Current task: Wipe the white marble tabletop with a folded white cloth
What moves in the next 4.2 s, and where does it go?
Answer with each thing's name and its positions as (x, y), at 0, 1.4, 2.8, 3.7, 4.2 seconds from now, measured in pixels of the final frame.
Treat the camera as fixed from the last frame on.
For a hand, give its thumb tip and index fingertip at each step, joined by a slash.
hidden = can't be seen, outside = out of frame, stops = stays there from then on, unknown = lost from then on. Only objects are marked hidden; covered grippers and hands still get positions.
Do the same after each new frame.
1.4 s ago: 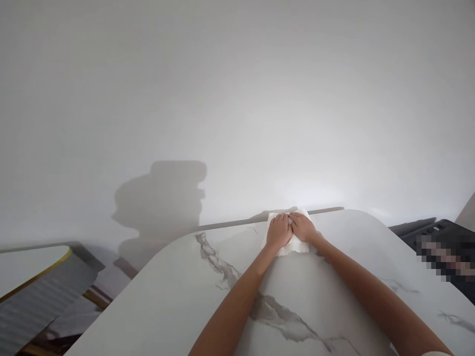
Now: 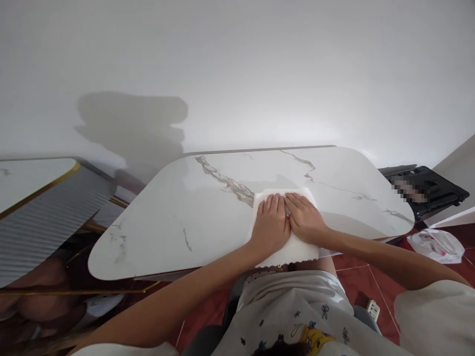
folded white cloth: (286, 227) (285, 156) (304, 197) (313, 176) (301, 155)
left hand: (285, 215)/(285, 197) (284, 148)/(284, 148) (305, 188)/(305, 179) (313, 168)/(312, 166) (302, 148)/(303, 149)
right hand: (291, 214)/(281, 199) (289, 148)/(282, 147) (310, 186)/(298, 177) (317, 166)/(309, 163) (308, 147)/(301, 146)

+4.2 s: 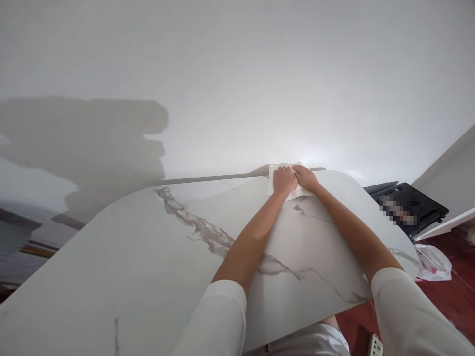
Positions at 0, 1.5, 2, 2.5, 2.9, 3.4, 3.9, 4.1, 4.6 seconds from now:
folded white cloth: (290, 180) (319, 230) (346, 263) (327, 211) (310, 188) (312, 179) (323, 191) (327, 201) (333, 230)
left hand: (292, 173)/(292, 173) (323, 221)/(317, 210) (351, 253)/(339, 230) (331, 205)/(327, 197) (313, 181)/(310, 178) (316, 173)/(312, 170) (326, 185)/(323, 181) (330, 195)/(325, 187) (339, 223)/(332, 209)
right hand: (297, 171)/(290, 169) (325, 217)/(313, 205) (350, 249)/(336, 229) (333, 201)/(324, 192) (316, 179)/(307, 173) (318, 171)/(310, 167) (328, 183)/(320, 176) (332, 191)/(323, 183) (338, 217)/(327, 205)

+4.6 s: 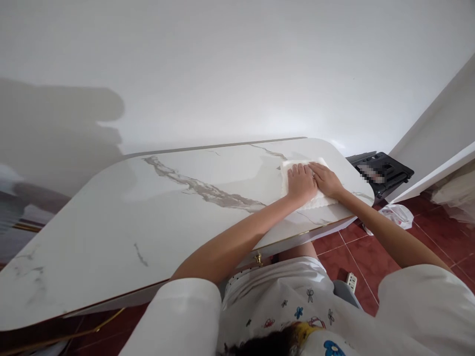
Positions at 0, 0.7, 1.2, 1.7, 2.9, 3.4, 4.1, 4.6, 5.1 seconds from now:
folded white cloth: (308, 184) (329, 197) (317, 163) (303, 149) (330, 189) (347, 193) (326, 156) (309, 146) (315, 151)
left hand: (312, 177)/(308, 168) (336, 188)/(328, 174) (319, 154)/(314, 150) (305, 140)/(300, 137) (335, 181)/(329, 170) (355, 185)/(350, 174) (330, 147)/(328, 146) (313, 137)/(311, 137) (317, 144)/(314, 141)
right hand: (312, 172)/(304, 165) (335, 183)/(326, 174) (320, 154)/(312, 149) (307, 140)/(299, 136) (336, 178)/(327, 169) (357, 182)/(347, 172) (334, 148)/(326, 143) (317, 138)/(310, 134) (319, 144)/(312, 139)

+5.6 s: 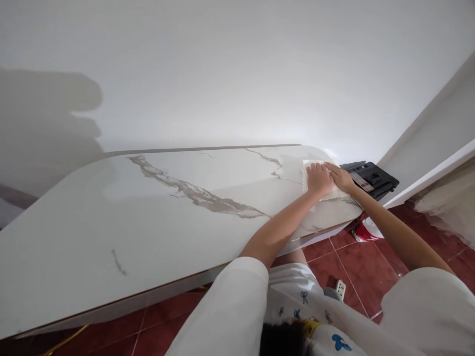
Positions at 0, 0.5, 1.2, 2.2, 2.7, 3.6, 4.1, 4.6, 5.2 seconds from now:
folded white cloth: (324, 180) (339, 209) (305, 177) (282, 155) (289, 164) (308, 203) (284, 189) (266, 160) (261, 160)
left hand: (329, 173)/(324, 167) (348, 201)/(339, 189) (309, 172)/(309, 169) (286, 150)/(287, 148) (292, 158)/(292, 155) (315, 199)/(313, 189) (287, 184)/(288, 179) (267, 154)/(269, 153) (264, 155)/(265, 153)
right hand: (330, 172)/(322, 165) (346, 195)/(336, 188) (310, 166)/(304, 165) (289, 146)/(283, 145) (294, 155)/(289, 151) (315, 192)/(310, 184) (288, 177)/(284, 173) (270, 151)/(266, 150) (267, 151)/(264, 148)

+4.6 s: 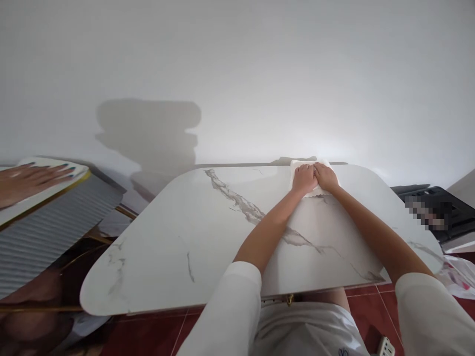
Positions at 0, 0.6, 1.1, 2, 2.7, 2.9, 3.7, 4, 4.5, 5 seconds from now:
folded white cloth: (310, 178) (306, 178) (315, 203) (301, 237) (284, 176) (281, 174) (283, 219) (281, 250) (270, 231) (262, 182)
left hand: (313, 173)/(315, 172) (310, 173)/(311, 171) (317, 204)/(318, 189) (302, 239)/(301, 215) (283, 172)/(288, 170) (282, 170)/(286, 168) (283, 220)/(286, 203) (281, 252)/(285, 225) (268, 231)/(274, 211) (259, 180)/(266, 172)
right hand: (316, 169)/(311, 167) (312, 170)/(309, 166) (318, 196)/(314, 187) (306, 226)/(297, 210) (287, 168)/(284, 170) (285, 166)/(283, 168) (288, 213)/(286, 200) (289, 240)/(284, 221) (275, 225)/(271, 209) (264, 176)/(263, 172)

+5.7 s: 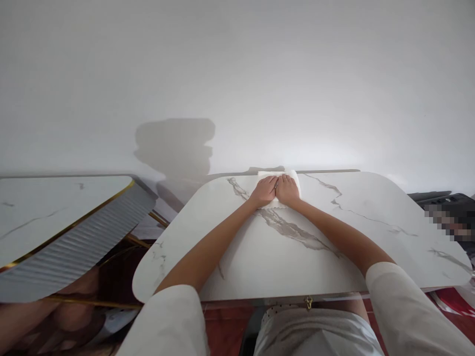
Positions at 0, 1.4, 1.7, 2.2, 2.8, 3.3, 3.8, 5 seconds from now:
folded white cloth: (278, 189) (262, 220) (261, 195) (262, 185) (242, 243) (231, 243) (242, 194) (215, 254)
left hand: (275, 188)/(281, 179) (258, 213)/(264, 202) (258, 189)/(264, 184) (259, 182)/(263, 177) (237, 238)/(243, 220) (224, 237)/(232, 221) (237, 190)/(243, 183) (206, 250)/(218, 226)
right hand: (279, 185)/(280, 177) (267, 210)/(265, 202) (264, 187)/(264, 183) (264, 180)/(264, 173) (243, 235)/(246, 216) (232, 237)/(232, 220) (242, 189)/(241, 183) (211, 248)/(217, 226)

